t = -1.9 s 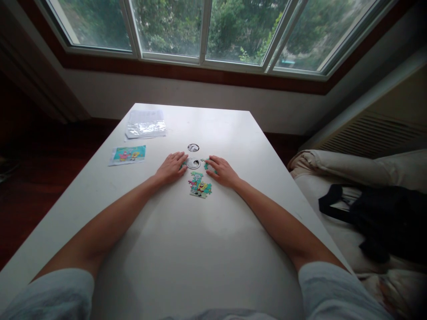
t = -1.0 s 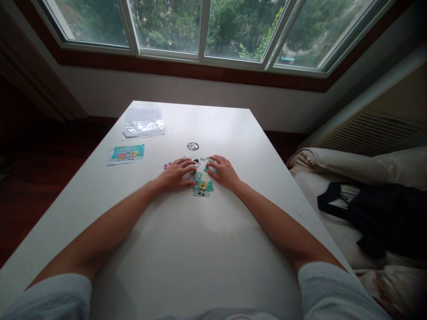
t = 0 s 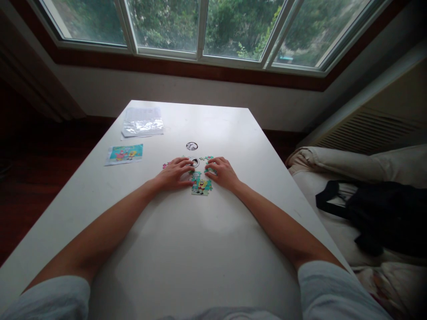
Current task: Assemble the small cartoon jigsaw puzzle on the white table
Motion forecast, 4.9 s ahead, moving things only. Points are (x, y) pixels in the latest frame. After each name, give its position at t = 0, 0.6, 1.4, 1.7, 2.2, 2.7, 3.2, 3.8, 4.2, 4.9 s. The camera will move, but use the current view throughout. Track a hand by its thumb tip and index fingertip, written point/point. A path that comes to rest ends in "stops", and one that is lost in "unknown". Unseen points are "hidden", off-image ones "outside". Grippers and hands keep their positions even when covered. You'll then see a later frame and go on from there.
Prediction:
teal jigsaw piece: (212, 170) (215, 169) (200, 174) (200, 174) (190, 167) (171, 159) (166, 158) hidden hidden hidden
left hand: (193, 184)/(196, 172) (192, 177)/(196, 169) (198, 173)/(197, 172) (201, 176)/(198, 173) (191, 168)/(193, 164) (171, 160)/(173, 156) (165, 159)/(168, 156) (170, 165)/(171, 166) (170, 167)/(172, 168) (175, 165)/(176, 162)

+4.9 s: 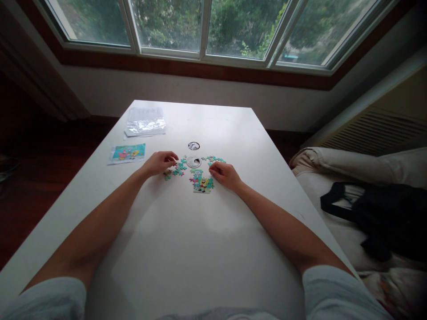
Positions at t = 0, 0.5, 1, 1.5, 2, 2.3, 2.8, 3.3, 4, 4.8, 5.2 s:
pink jigsaw piece: (173, 163) (173, 158) (184, 166) (191, 170) (193, 173) (194, 173) (197, 174) (197, 175) (195, 174) (197, 180) (197, 181)
left hand: (176, 164)/(177, 162) (176, 158)/(174, 156) (189, 167)/(186, 166) (191, 170)/(192, 168) (192, 172)/(194, 172) (192, 173)/(195, 172) (195, 174)/(197, 173) (198, 174)/(198, 174) (194, 174)/(196, 174) (196, 179)/(197, 180) (194, 180)/(195, 183)
right hand: (211, 171)/(211, 173) (211, 172)/(210, 174) (209, 173)/(208, 175) (201, 186)/(199, 179) (205, 181)/(207, 179) (206, 178)/(209, 178) (206, 175)/(210, 176) (205, 174)/(207, 177) (202, 178)/(204, 179) (202, 181)/(203, 182) (208, 175)/(209, 177)

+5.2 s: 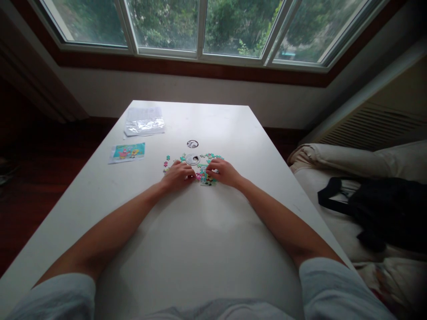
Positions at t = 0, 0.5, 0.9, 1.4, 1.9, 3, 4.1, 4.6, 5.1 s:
pink jigsaw piece: (165, 164) (165, 164) (165, 164) (165, 164) hidden (165, 163) (188, 166) (200, 175) (200, 175)
left hand: (194, 177)/(194, 180) (194, 180)/(193, 182) (194, 180)/(194, 181) (193, 179)/(193, 181) (179, 165)/(180, 167) (167, 165)/(165, 164) (188, 170)/(188, 167) (198, 176)/(197, 176) (200, 174)/(199, 175)

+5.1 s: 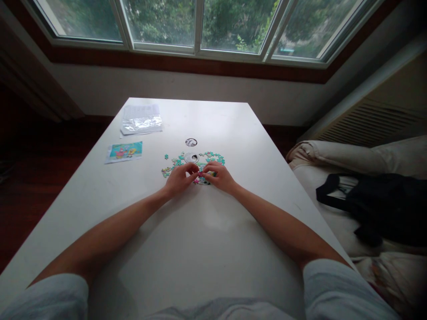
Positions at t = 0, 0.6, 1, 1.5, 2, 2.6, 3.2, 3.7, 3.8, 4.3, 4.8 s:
left hand: (199, 173)/(198, 173) (194, 174)/(195, 174) (195, 173)/(195, 173) (197, 176)/(197, 176) (196, 174)/(196, 174) (198, 174)/(198, 175) (197, 175)/(198, 175) (198, 181)/(201, 179) (199, 182)/(201, 179) (198, 182)/(202, 180) (195, 183)/(202, 182)

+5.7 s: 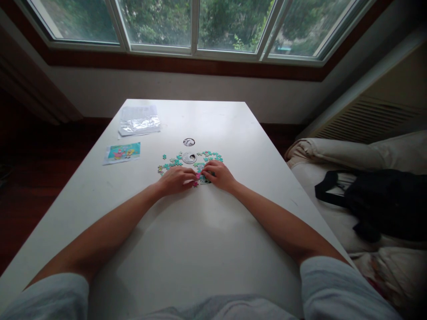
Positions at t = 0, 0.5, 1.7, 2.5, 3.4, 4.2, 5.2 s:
pink jigsaw piece: (195, 185) (195, 184) (191, 181) (192, 179) (191, 175) stops
left hand: (194, 182)/(198, 182) (192, 183)/(197, 184) (191, 183)/(191, 180) (191, 181)/(192, 181) (189, 175)/(193, 175) (192, 173)/(190, 174) (190, 173)/(196, 169)

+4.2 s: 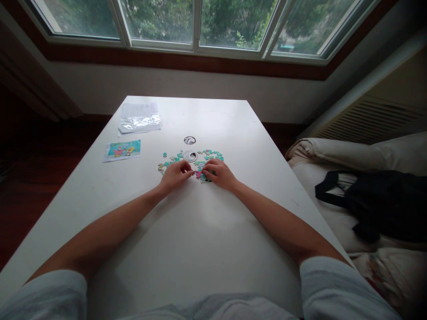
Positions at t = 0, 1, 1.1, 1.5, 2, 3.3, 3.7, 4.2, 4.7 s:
left hand: (193, 172)/(190, 173) (190, 172)/(196, 168) (190, 172)/(195, 171) (189, 171)/(191, 172) (192, 175)/(194, 172) (192, 177)/(194, 175) (192, 177)/(195, 176) (188, 172)/(192, 173) (164, 165)/(167, 166)

